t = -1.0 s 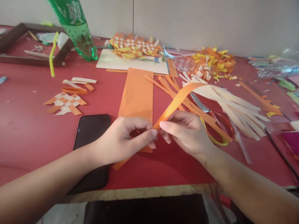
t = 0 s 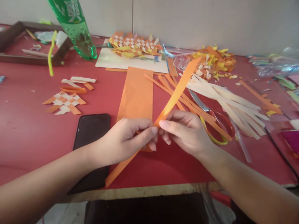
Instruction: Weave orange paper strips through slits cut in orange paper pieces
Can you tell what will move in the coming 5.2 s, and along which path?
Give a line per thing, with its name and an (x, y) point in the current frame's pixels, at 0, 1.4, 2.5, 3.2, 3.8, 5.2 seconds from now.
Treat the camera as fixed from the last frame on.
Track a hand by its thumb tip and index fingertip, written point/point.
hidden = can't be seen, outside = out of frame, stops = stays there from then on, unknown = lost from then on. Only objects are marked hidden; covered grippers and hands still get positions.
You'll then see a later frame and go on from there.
long orange paper strip: (158, 123) (148, 140) (139, 151) (134, 157) (132, 162) (149, 152)
left hand: (158, 129)/(156, 146) (158, 133)/(156, 148) (156, 127)/(155, 143) (152, 132)/(151, 147) (155, 131)/(154, 147) (146, 106)/(139, 109)
right hand: (160, 122)/(163, 128) (161, 116)/(168, 123) (157, 121)/(160, 126) (160, 117)/(168, 126) (156, 122)/(167, 130) (173, 100)/(172, 103)

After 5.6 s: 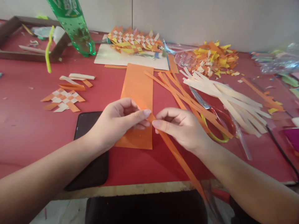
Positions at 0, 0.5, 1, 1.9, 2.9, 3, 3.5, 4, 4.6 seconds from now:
long orange paper strip: (170, 144) (171, 147) (173, 147) (176, 162) (162, 136) (162, 136) (163, 137) (153, 122) (138, 104)
left hand: (151, 111)/(142, 114) (147, 107)/(141, 103) (151, 110)/(145, 113) (156, 125)/(154, 127) (136, 94)/(131, 100) (139, 95)/(133, 98) (154, 115)/(148, 118) (147, 98)/(142, 109) (144, 98)/(139, 106)
right hand: (151, 124)/(155, 126) (151, 125)/(154, 123) (154, 120)/(158, 125) (157, 122)/(160, 125) (155, 122)/(158, 124) stops

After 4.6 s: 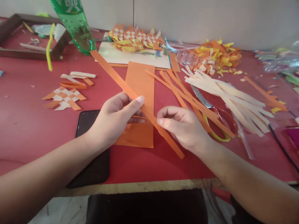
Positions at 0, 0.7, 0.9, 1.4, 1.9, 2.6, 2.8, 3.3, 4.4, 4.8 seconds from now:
long orange paper strip: (139, 103) (128, 91) (115, 85) (159, 129) (170, 130) (173, 152) (172, 156) (175, 160) (167, 140) (170, 136)
left hand: (146, 96)/(140, 104) (147, 99)/(141, 105) (132, 86)/(125, 96) (170, 153)/(157, 146) (141, 89)/(137, 89) (156, 116)/(149, 102) (157, 114)/(151, 103) (160, 120)/(154, 109) (143, 99)/(128, 100) (154, 110)/(146, 104)
right hand: (155, 119)/(158, 121) (159, 119)/(161, 121) (161, 119)/(163, 120) (163, 107)/(160, 118) (164, 122)/(173, 132) (158, 116)/(159, 118) (157, 121)/(163, 123) (160, 116)/(162, 119) (158, 123)/(163, 126) (162, 121)/(165, 123)

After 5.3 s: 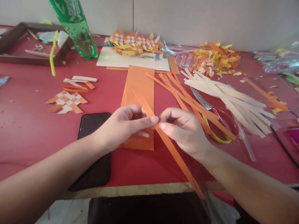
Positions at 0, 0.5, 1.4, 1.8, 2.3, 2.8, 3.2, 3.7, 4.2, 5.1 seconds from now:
long orange paper strip: (165, 138) (148, 115) (109, 90) (153, 137) (173, 140) (175, 138) (170, 134) (177, 144) (168, 153) (174, 161)
left hand: (160, 120)/(150, 122) (145, 99)/(141, 106) (117, 85)/(114, 95) (161, 128)/(153, 124) (149, 106)/(143, 93) (148, 106)/(143, 92) (144, 108)/(141, 92) (154, 118)/(154, 114) (146, 116)/(149, 100) (161, 128)/(157, 130)
right hand: (160, 125)/(164, 128) (159, 126)/(163, 128) (167, 128)/(172, 128) (167, 104)/(161, 113) (162, 117)/(169, 129) (165, 118)/(172, 130) (162, 122)/(172, 133) (160, 118)/(155, 134) (157, 123)/(162, 128) (157, 121)/(161, 124)

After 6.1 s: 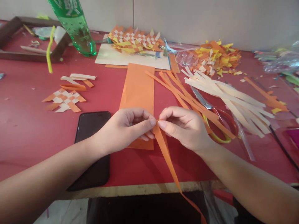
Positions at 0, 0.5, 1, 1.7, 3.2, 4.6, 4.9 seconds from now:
long orange paper strip: (171, 165) (172, 160) (167, 160) (163, 156) (169, 153) (172, 148) (168, 150)
left hand: (159, 122)/(157, 128) (158, 118)/(155, 126) (157, 117)/(153, 125) (157, 117)/(150, 125) (163, 127)/(155, 129) (164, 125)/(159, 133) (163, 126)/(157, 132)
right hand: (157, 121)/(162, 126) (158, 117)/(162, 122) (157, 117)/(165, 123) (158, 118)/(166, 125) (161, 114)/(165, 118) (160, 115)/(164, 124) (160, 119)/(168, 130)

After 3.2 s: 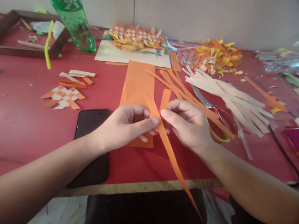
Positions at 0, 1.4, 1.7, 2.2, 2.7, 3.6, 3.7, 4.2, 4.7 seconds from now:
long orange paper strip: (169, 151) (172, 146) (168, 148) (165, 145) (173, 141) (165, 147) (165, 148) (168, 146) (167, 145)
left hand: (163, 125)/(155, 127) (164, 123)/(160, 131) (164, 123)/(157, 130) (160, 119)/(157, 129) (161, 115)/(158, 129) (161, 120)/(156, 129) (162, 120)/(157, 129) (162, 121)/(159, 130) (158, 113)/(155, 125)
right hand: (161, 111)/(166, 116) (161, 112)/(164, 121) (160, 117)/(168, 128) (163, 112)/(165, 124) (162, 112)/(170, 123) (160, 115)/(165, 125) (159, 117)/(166, 126) (161, 110)/(165, 122) (160, 113)/(168, 123)

